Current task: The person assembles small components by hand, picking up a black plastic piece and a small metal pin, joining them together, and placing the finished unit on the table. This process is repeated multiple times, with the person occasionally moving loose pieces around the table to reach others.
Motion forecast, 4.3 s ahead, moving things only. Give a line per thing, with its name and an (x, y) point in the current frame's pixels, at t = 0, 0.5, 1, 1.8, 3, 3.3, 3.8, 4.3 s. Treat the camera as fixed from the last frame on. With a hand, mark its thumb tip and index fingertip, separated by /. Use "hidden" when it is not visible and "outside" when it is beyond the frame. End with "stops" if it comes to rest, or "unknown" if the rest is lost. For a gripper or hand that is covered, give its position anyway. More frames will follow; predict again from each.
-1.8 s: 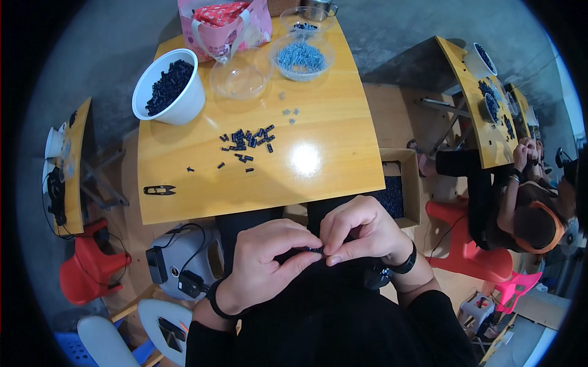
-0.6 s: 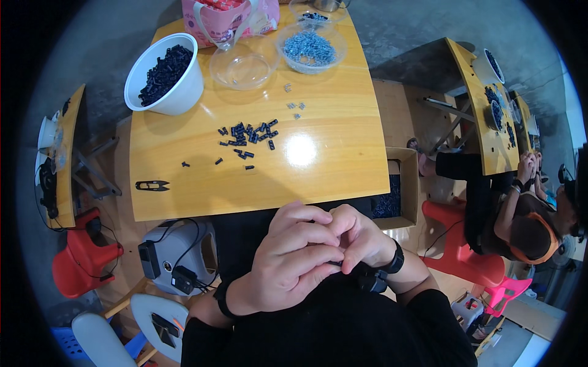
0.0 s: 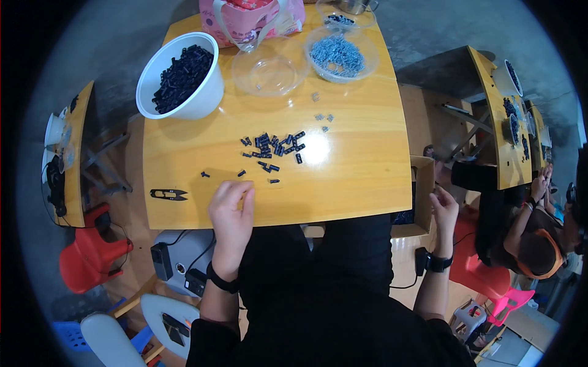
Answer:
black plastic housing: hidden hidden hidden hidden (312, 224) (310, 233) (296, 233) (306, 250)
small metal pin: hidden hidden (316, 103) (334, 187) (324, 226) (319, 231) (311, 231) hidden
left hand: (256, 194)/(254, 187) (270, 185)/(269, 179) (243, 185)/(240, 178) (264, 188)/(262, 181) (301, 221)/(307, 214) (303, 237)/(305, 226) (298, 235)/(296, 227) (303, 254)/(307, 243)
right hand: (431, 194)/(435, 188) (340, 128)/(342, 124) (320, 104)/(321, 99) (338, 195)/(339, 191) (330, 234)/(336, 220) (325, 236)/(330, 226) (321, 235)/(326, 228) (314, 253)/(313, 238)

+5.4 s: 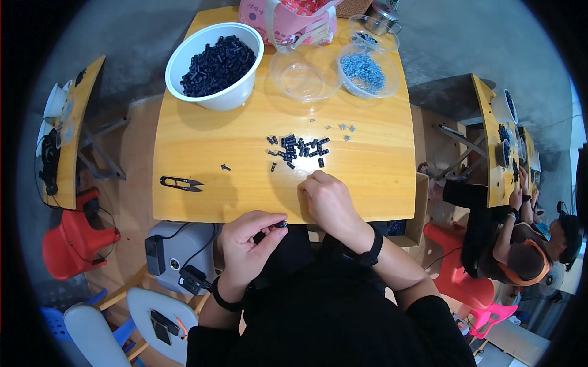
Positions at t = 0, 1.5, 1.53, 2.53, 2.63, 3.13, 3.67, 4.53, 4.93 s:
black plastic housing: (281, 224) (361, 269) (361, 270) hidden hidden hidden hidden hidden hidden
black plastic housing: hidden hidden hidden hidden hidden hidden hidden (357, 222) (339, 229)
small metal pin: hidden hidden hidden hidden hidden hidden (347, 160) (373, 231) (345, 236)
left hand: (283, 231)/(282, 218) (353, 272)/(360, 261) (353, 273)/(361, 261) (272, 175)/(266, 166) (271, 172)/(265, 165) (278, 172)/(278, 164) (314, 174)/(313, 167) (356, 230)/(361, 221) (330, 229)/(334, 219)
right hand: (308, 189)/(306, 188) (370, 276)/(345, 252) (372, 276)/(344, 252) (422, 211)/(428, 204) (420, 199)/(426, 192) (331, 131)/(330, 126) (351, 165)/(351, 163) (378, 232)/(384, 221) (350, 241)/(357, 229)

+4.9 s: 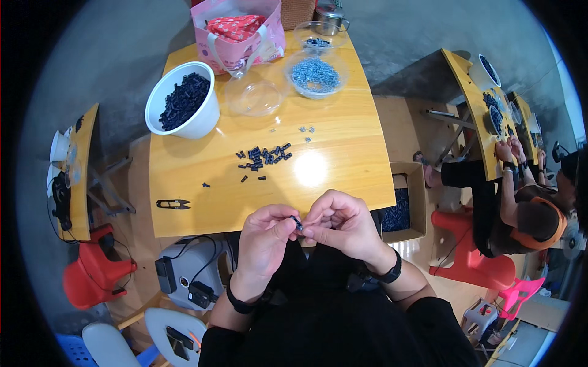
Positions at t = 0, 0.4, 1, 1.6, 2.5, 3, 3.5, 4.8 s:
black plastic housing: (297, 223) (284, 241) (243, 221) (294, 247) (338, 256) (342, 231) hidden hidden
small black plastic insert: (262, 178) (262, 178) (261, 178) (302, 246) hidden hidden hidden hidden
left hand: (287, 224)/(291, 214) (282, 245)/(281, 235) (236, 224)/(238, 214) (292, 253)/(288, 239) (335, 264)/(335, 250) (314, 237)/(314, 219) (244, 186)/(242, 181) (255, 176)/(254, 171)
right hand: (308, 232)/(313, 220) (290, 241)/(294, 233) (269, 179)/(271, 176) (311, 254)/(314, 244) (344, 270)/(318, 248) (349, 237)/(340, 225) (402, 176)/(407, 169) (312, 183)/(315, 179)

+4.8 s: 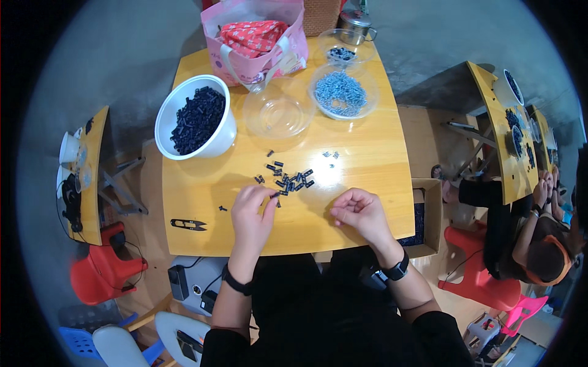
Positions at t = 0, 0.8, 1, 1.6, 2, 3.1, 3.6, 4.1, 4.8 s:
black plastic housing: (275, 195) (319, 268) (309, 275) (257, 241) (268, 246) (320, 286) (326, 286) hidden hidden
small black plastic insert: hidden (278, 207) (278, 207) (273, 204) (273, 259) (332, 309) hidden hidden hidden
left hand: (274, 202)/(273, 196) (315, 273)/(313, 259) (305, 278)/(304, 266) (249, 241)/(251, 235) (261, 249)/(264, 237) (315, 291)/(314, 277) (328, 291)/(322, 282) (329, 279)/(327, 270) (262, 203)/(261, 196)
right hand: (333, 212)/(337, 208) (329, 276)/(338, 269) (316, 279)/(324, 271) (282, 204)/(286, 200) (293, 252)/(295, 244) (335, 291)/(334, 285) (335, 285)/(327, 277) (342, 279)/(311, 275) (424, 202)/(431, 193)

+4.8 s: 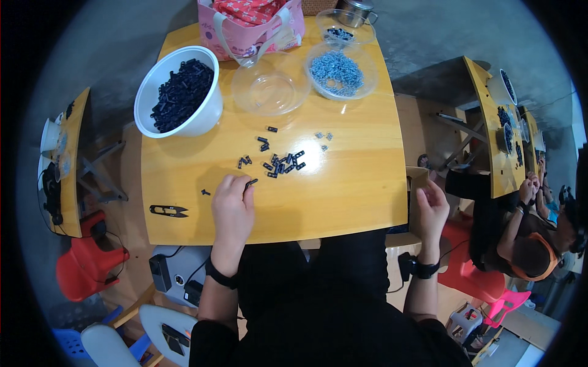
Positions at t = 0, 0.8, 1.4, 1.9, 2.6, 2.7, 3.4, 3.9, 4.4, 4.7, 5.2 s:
black plastic housing: hidden hidden hidden (273, 153) (290, 181) (294, 183) (285, 213) (290, 229) (322, 266) (297, 252) (267, 234)
small metal pin: hidden hidden hidden hidden hidden hidden (319, 133) (324, 209) (327, 265) hidden hidden
left hand: (248, 187)/(248, 180) (250, 188)/(244, 178) (264, 197)/(261, 187) (267, 200)/(263, 192) (286, 201)/(281, 192) (291, 205)/(287, 196) (289, 217)/(286, 211) (293, 236)/(290, 221) (320, 269)/(316, 260) (326, 286)/(327, 280) (267, 241)/(266, 231)
right hand: (416, 190)/(423, 181) (278, 134)/(280, 129) (291, 148)/(290, 136) (276, 156)/(279, 153) (291, 183)/(299, 180) (294, 191)/(302, 186) (324, 136)/(324, 133) (329, 209)/(320, 200) (330, 273)/(336, 267) (329, 291)/(330, 274) (300, 180)/(301, 174)

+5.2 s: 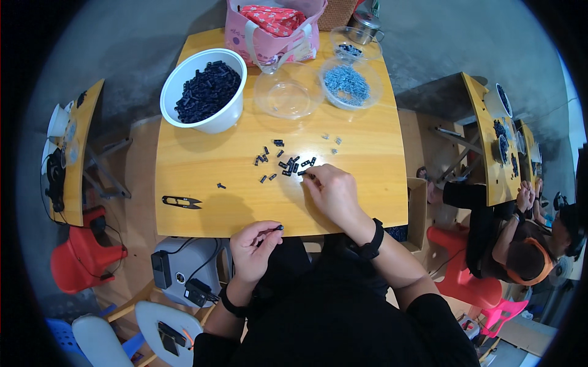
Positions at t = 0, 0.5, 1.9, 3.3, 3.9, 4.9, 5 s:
black plastic housing: (278, 228) (268, 223) (339, 274) hidden hidden hidden hidden
small black plastic insert: (280, 153) (278, 153) (349, 278) hidden hidden hidden hidden
left hand: (278, 233)/(277, 225) (268, 227)/(267, 220) (339, 277)/(332, 270) (265, 191)/(261, 182) (260, 183)/(260, 180) (301, 181)/(302, 174) (300, 181)/(302, 175)
right hand: (309, 180)/(311, 174) (285, 156)/(285, 153) (348, 278)/(351, 266) (423, 217)/(425, 215) (335, 145)/(337, 141) (355, 197)/(352, 191) (356, 198)/(351, 191)

